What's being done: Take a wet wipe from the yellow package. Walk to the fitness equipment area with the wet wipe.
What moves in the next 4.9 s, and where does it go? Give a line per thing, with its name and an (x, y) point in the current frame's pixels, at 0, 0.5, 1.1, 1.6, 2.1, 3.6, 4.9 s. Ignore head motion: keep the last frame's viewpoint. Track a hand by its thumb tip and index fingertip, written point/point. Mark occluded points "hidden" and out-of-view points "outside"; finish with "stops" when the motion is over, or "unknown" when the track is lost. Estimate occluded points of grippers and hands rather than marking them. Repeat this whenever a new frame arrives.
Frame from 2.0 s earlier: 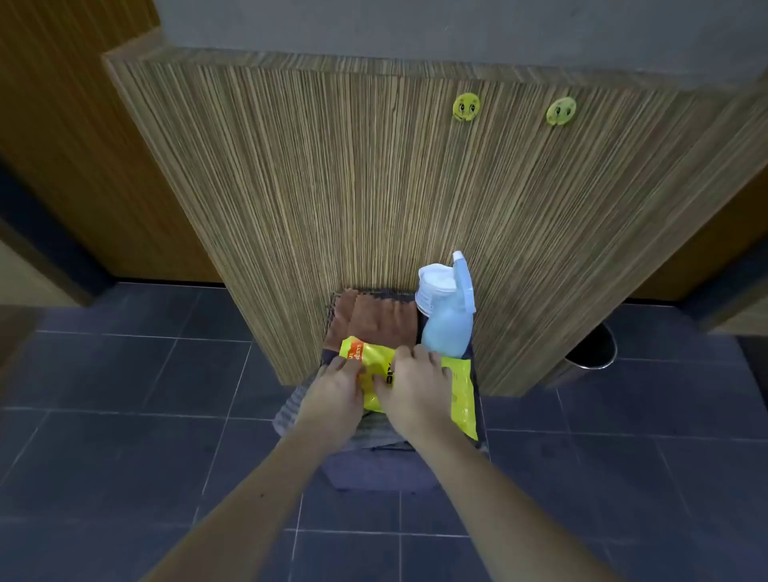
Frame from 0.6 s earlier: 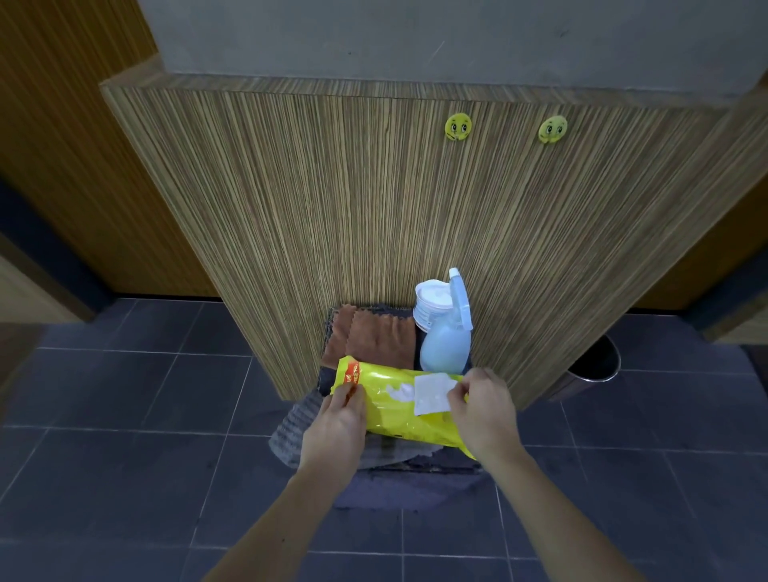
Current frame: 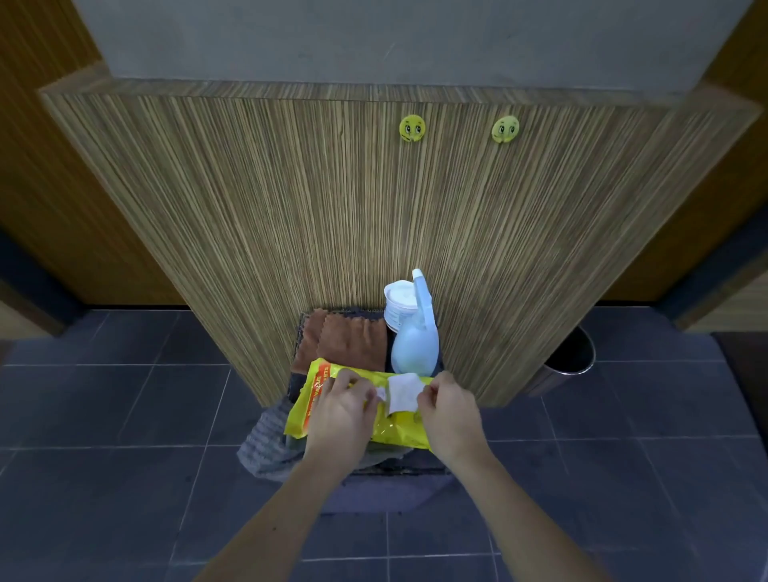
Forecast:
yellow wet wipe package: (366, 406) (363, 405) (386, 407) (408, 395) hidden hidden hidden
white wet wipe: (380, 394) (329, 341) (354, 349) (578, 308) hidden hidden hidden
left hand: (373, 397)/(368, 403) (301, 353)/(307, 357) (327, 338)/(329, 349) (570, 275)/(578, 273) unknown
right hand: (429, 389)/(434, 398) (419, 380)/(421, 392) (348, 416)/(349, 395) (608, 372)/(578, 373) unknown

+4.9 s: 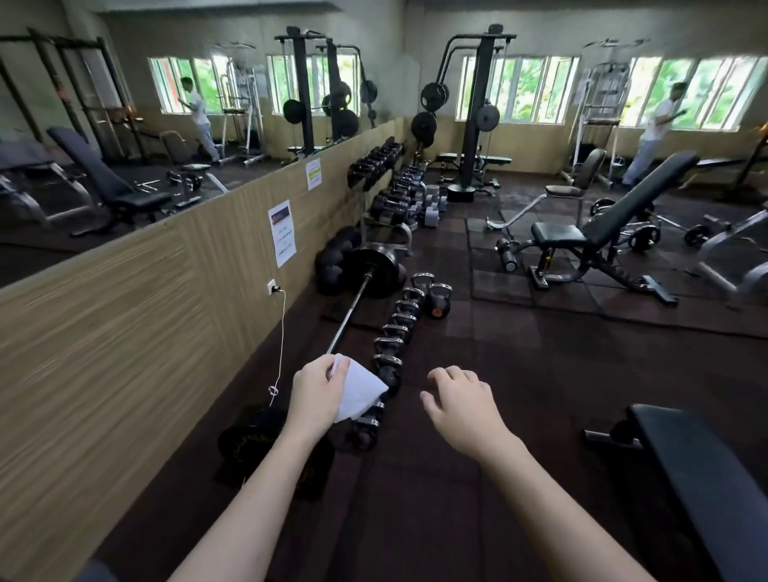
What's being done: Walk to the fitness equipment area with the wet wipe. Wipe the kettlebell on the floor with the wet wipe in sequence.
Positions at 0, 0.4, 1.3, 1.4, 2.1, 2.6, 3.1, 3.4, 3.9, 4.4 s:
white wet wipe: (356, 389) (375, 336) (358, 404) (356, 408) (355, 414) (386, 431) (354, 427) (352, 415) (356, 417) (361, 418)
left hand: (342, 361)/(326, 384) (361, 325)/(356, 339) (349, 400)/(349, 411) (347, 405)/(348, 415) (357, 414)/(358, 415) (379, 435)/(377, 429) (350, 423)/(355, 422) (355, 416)/(358, 414) (378, 431)/(378, 429) (360, 418)/(359, 414)
right hand: (423, 390)/(431, 380) (421, 350)/(423, 347) (388, 421)/(384, 412) (383, 430)/(380, 417) (376, 438)/(378, 436) (380, 437)/(377, 434) (375, 438)/(375, 436) (375, 438)/(375, 436) (383, 436)/(382, 439) (383, 437)/(374, 435)

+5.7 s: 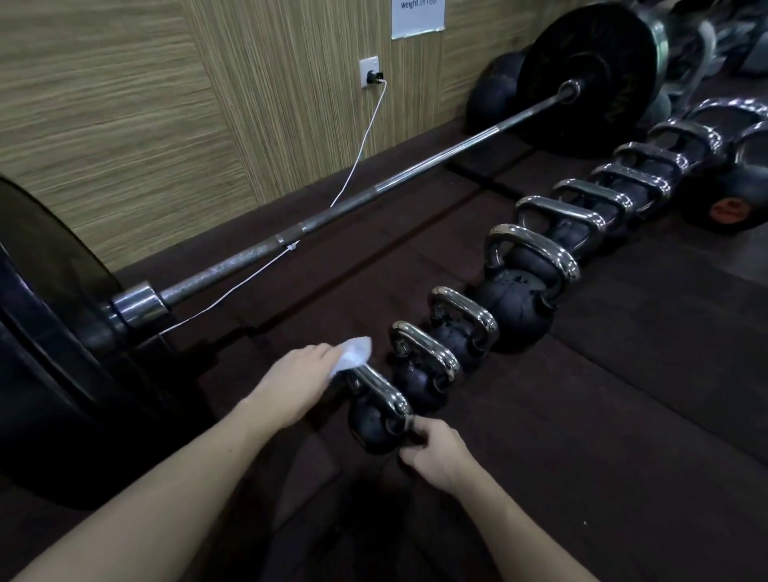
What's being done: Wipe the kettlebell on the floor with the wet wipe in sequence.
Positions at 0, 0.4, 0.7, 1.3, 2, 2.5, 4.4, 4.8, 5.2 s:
white wet wipe: (352, 355) (335, 327) (388, 303) (398, 310) (407, 322) (413, 332) (458, 294) (496, 337) (447, 290)
left hand: (330, 375)/(337, 360) (319, 328)/(319, 356) (371, 312)/(372, 330) (383, 325)/(389, 324) (438, 420)/(440, 408) (403, 337)/(410, 339) (490, 309)/(472, 312) (478, 343)/(493, 339) (440, 302)/(439, 301)
right hand: (406, 456)/(391, 425) (484, 441)/(476, 422) (563, 418)/(550, 405) (448, 408)/(456, 390) (468, 413)/(450, 404) (465, 410)/(440, 387) (472, 355)/(475, 344) (462, 358)/(472, 347) (458, 357)/(473, 338)

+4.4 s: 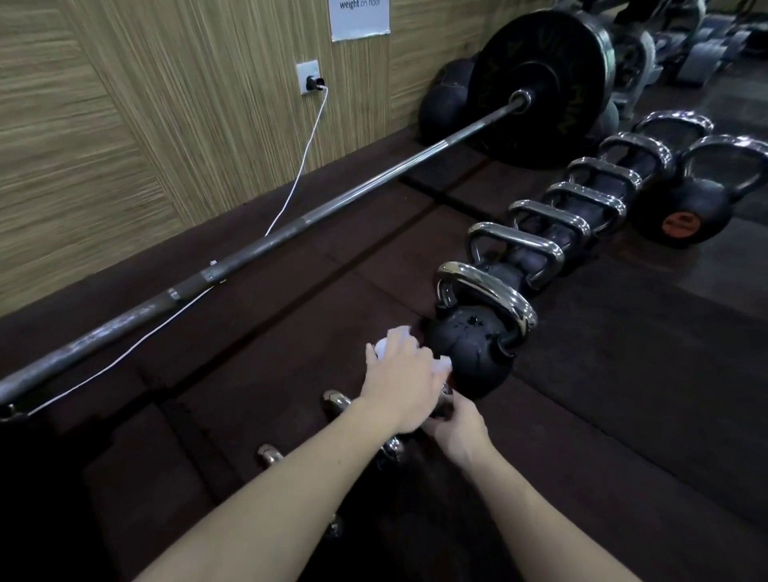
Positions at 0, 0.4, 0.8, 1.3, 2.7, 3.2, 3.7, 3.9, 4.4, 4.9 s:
white wet wipe: (402, 348) (448, 398) (389, 342) (458, 391) (445, 286) (509, 300) (536, 324) (478, 289) (445, 269) (472, 277)
left hand: (438, 369)/(420, 367) (428, 407)/(444, 401) (382, 358)/(380, 355) (429, 425)/(444, 397) (428, 282)/(442, 295) (498, 289)/(492, 288) (516, 319)/(519, 317) (465, 293)/(474, 271) (450, 282)/(458, 265) unknown
right hand: (421, 420)/(425, 406) (411, 421)/(422, 407) (406, 421)/(424, 392) (431, 416)/(432, 404) (541, 379)/(566, 325) (489, 358)/(500, 334) (488, 373)/(499, 341) (479, 373)/(501, 331) (480, 377)/(501, 331) (480, 338)/(497, 325)

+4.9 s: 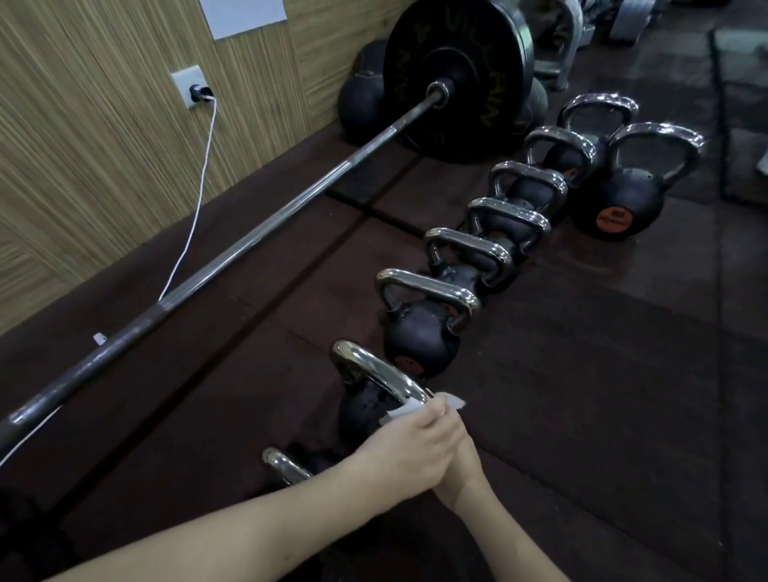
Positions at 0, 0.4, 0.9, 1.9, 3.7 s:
white wet wipe: (368, 360) (392, 371) (347, 294) (459, 294) (444, 284)
right hand: (402, 403)/(419, 385) (391, 464)/(420, 394) (407, 459)/(420, 394) (449, 334)/(447, 325) (421, 342)/(440, 319)

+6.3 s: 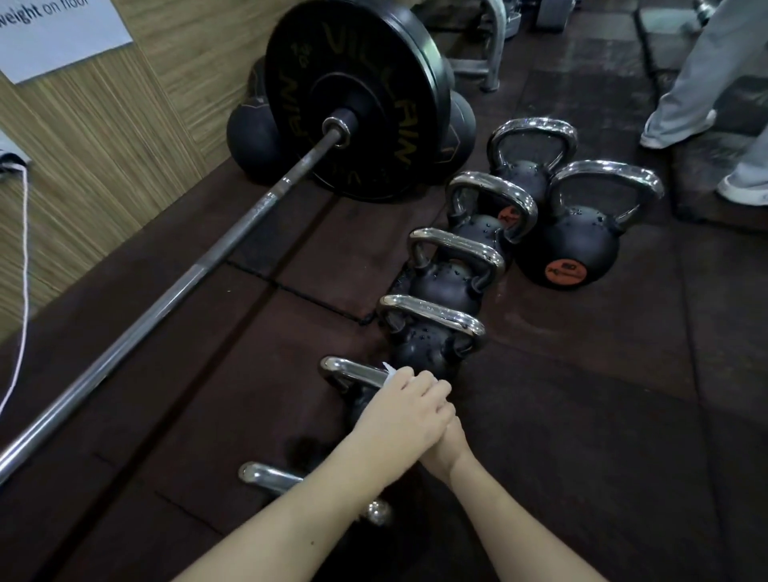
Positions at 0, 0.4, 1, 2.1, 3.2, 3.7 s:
white wet wipe: hidden (404, 382) (340, 314) hidden (410, 303) hidden

